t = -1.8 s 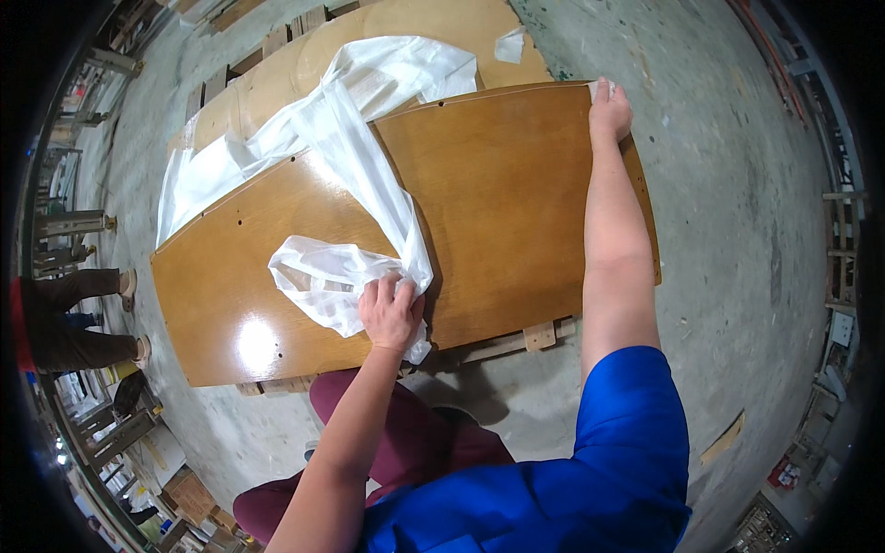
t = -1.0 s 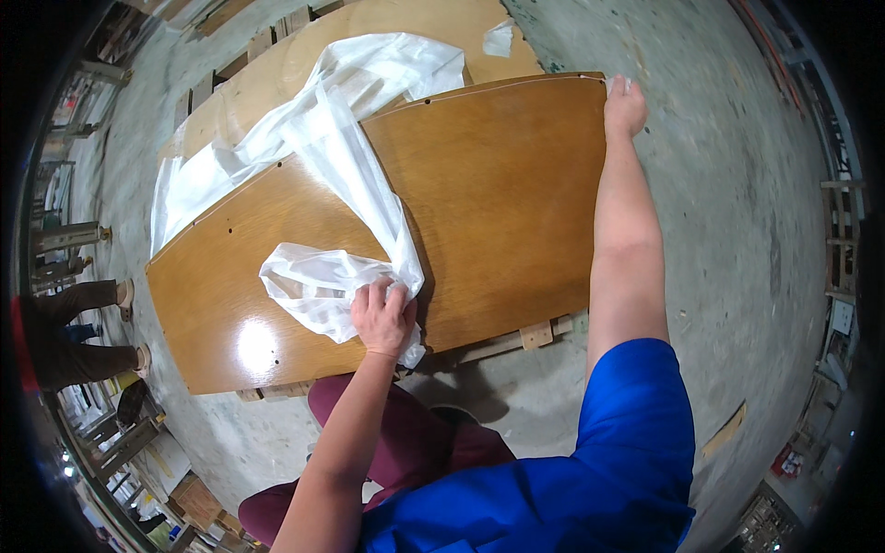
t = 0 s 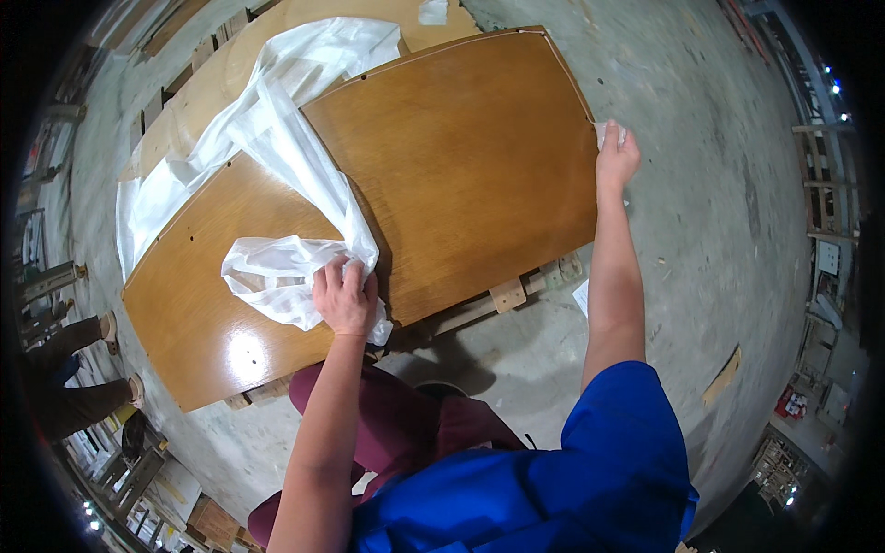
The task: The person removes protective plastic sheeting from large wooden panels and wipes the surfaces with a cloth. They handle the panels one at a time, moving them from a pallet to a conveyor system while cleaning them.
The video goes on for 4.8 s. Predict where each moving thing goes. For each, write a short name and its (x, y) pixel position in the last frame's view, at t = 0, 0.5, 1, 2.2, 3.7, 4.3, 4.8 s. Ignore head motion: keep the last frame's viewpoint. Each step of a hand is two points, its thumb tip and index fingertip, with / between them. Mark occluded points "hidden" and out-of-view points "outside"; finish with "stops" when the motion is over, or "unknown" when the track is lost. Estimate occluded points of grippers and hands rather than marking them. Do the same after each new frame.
white plastic sheeting: (335, 246) (338, 244) (345, 241) (104, 381) (295, 506) (305, 524) (318, 515)
small folded wiping cloth: (606, 134) (606, 133) (630, 190) (422, 201) (237, 308) (202, 219) (198, 211)
left hand: (369, 274)/(361, 266) (368, 272)/(359, 262) (367, 271)/(358, 261) (115, 458)/(119, 461) (276, 550)/(277, 545) outside/(283, 551) outside/(305, 548)
right hand: (613, 119)/(614, 126) (613, 121)/(615, 127) (637, 176)/(637, 183) (437, 181)/(412, 196) (222, 305)/(232, 297) (186, 216)/(200, 205) (181, 208)/(190, 190)

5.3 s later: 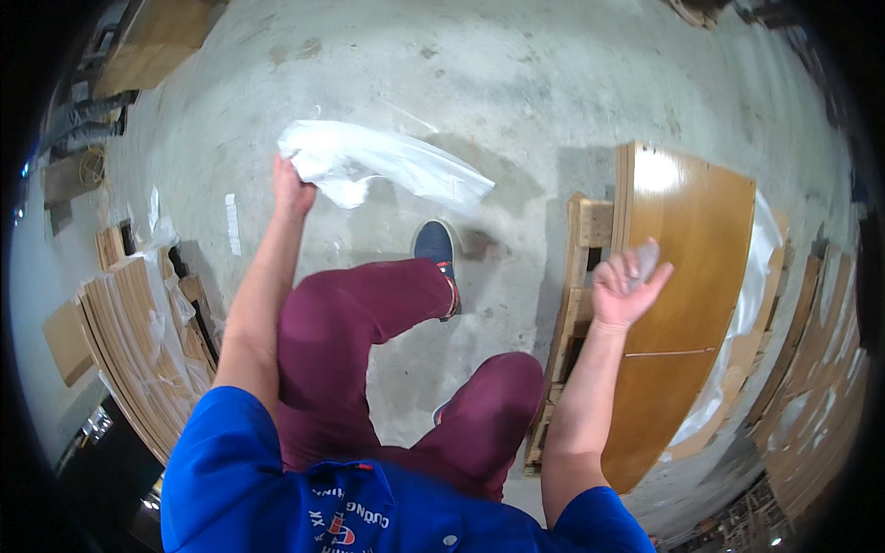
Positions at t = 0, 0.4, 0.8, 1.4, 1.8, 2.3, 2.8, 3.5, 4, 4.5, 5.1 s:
white plastic sheeting: (376, 156) (261, 255) (195, 364) (84, 102) hidden (121, 36) hidden hidden hidden hidden hidden
small folded wiping cloth: (643, 261) (628, 168) hidden hidden hidden hidden hidden hidden hidden hidden hidden
left hand: (293, 146)/(298, 135) (208, 311)/(218, 291) (176, 382)/(168, 362) (65, 129)/(65, 137) unknown
right hand: (674, 267)/(656, 243) (690, 133)/(614, 109) unknown

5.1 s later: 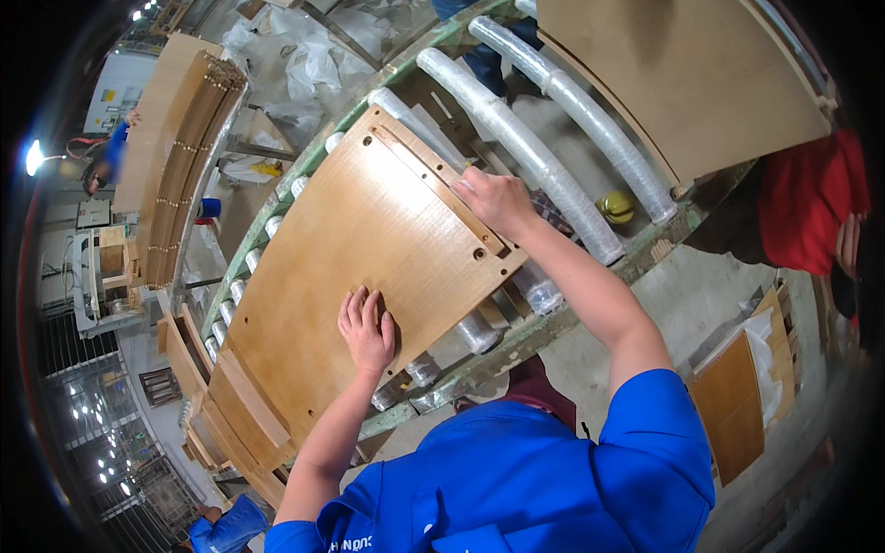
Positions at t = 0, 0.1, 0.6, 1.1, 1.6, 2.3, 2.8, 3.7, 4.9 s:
small folded wiping cloth: (460, 185) (483, 207) (523, 197) (396, 88) (387, 94) (415, 118) (449, 146) (535, 222) (248, 365)
right hand: (459, 187)/(475, 188) (481, 208)/(498, 209) (527, 196)/(516, 187) (385, 90)/(392, 85) (371, 98)/(386, 88) (399, 121)/(415, 113) (434, 148)/(449, 141) (519, 221)/(530, 217) (246, 355)/(249, 350)

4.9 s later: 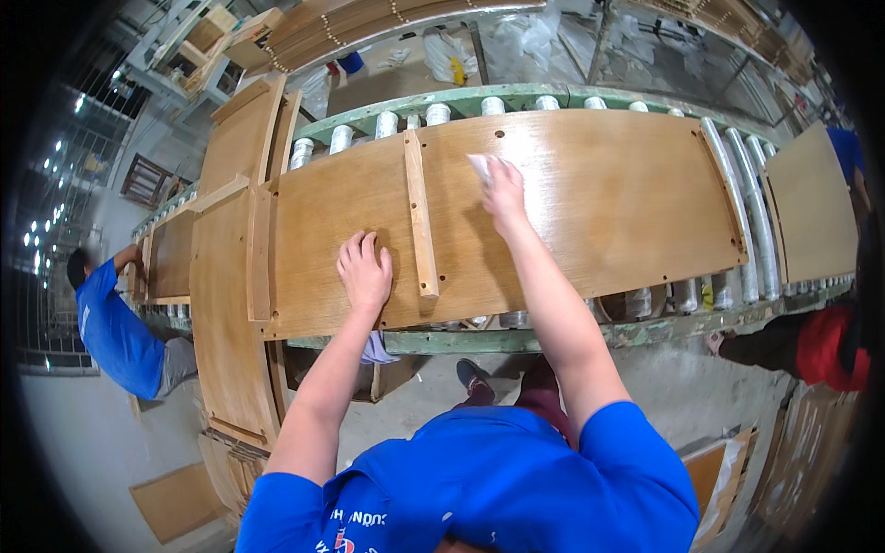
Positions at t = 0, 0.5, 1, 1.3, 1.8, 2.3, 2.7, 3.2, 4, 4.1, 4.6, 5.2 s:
small folded wiping cloth: (480, 166) (436, 142) (447, 242) (454, 289) (462, 147) (449, 126) (450, 140) (460, 218) (467, 281) (463, 292) (601, 255) (381, 251)
wooden panel with battens: (512, 218) (512, 218) (512, 218) (512, 218) (512, 218) (512, 218) (512, 218) (512, 218) (512, 218) (512, 218) (539, 199) (502, 194)
right hand: (512, 152)/(505, 154) (431, 140)/(445, 144) (444, 240)/(457, 245) (452, 284)/(462, 290) (463, 138)/(467, 141) (444, 120)/(454, 126) (447, 132)/(458, 140) (460, 207)/(469, 214) (465, 270)/(476, 277) (462, 283)/(476, 288) (607, 252)/(586, 231) (374, 228)/(365, 237)

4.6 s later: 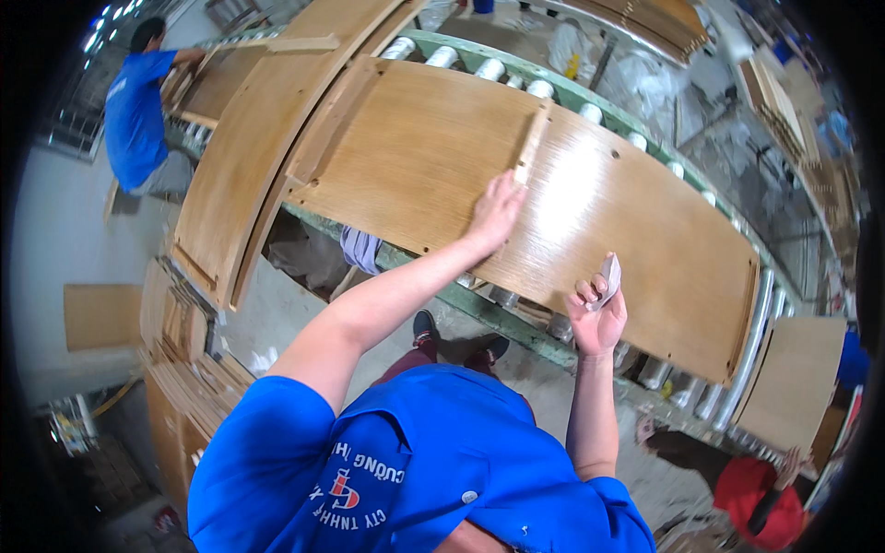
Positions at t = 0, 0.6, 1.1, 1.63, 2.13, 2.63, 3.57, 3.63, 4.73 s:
small folded wiping cloth: (607, 279) (426, 166) (346, 170) (400, 85) (421, 59) (423, 66) (381, 123) (379, 124) (340, 210)
wooden panel with battens: (567, 207) (542, 182) (536, 201) stops
left hand: (519, 187)/(506, 169) (467, 190)/(462, 163) (470, 196)/(468, 175) (473, 200)/(473, 171) (475, 202)/(475, 176) (473, 201)/(476, 178) (467, 196)/(477, 180) (470, 197)/(474, 179) (443, 267)/(453, 254)
right hand: (613, 280)/(605, 252) (433, 142)/(418, 146) (335, 165)/(350, 160) (387, 80)/(406, 79) (407, 52)/(426, 50) (408, 57)/(428, 55) (367, 112)/(389, 112) (365, 114)/(387, 114) (335, 201)/(351, 199)

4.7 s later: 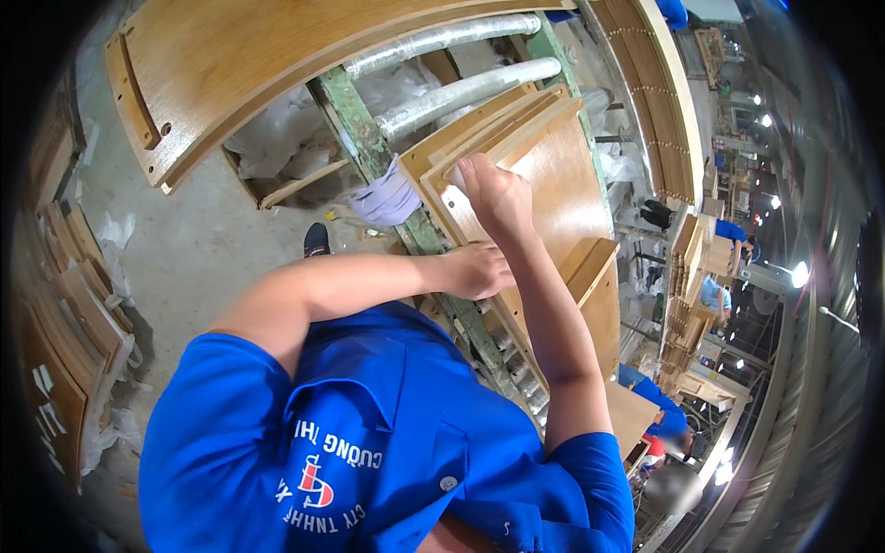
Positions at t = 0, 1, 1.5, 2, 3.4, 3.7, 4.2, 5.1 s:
small folded wiping cloth: (456, 176) (477, 231) (518, 310) (521, 319) (552, 389) (562, 402) (561, 404) (568, 420)
left hand: (501, 283)/(511, 276) (389, 267)/(397, 264) (423, 277)/(433, 278) (495, 292)/(505, 295) (556, 242)/(559, 232) (556, 240)/(563, 229) (556, 238)/(568, 224) (562, 243)/(575, 230)
right hand: (464, 166)/(475, 175) (483, 223)/(486, 236) (530, 307)/(523, 312) (533, 318)/(524, 323) (563, 390)/(552, 391) (571, 405)/(561, 404) (570, 408)/(561, 406) (575, 424)/(567, 423)

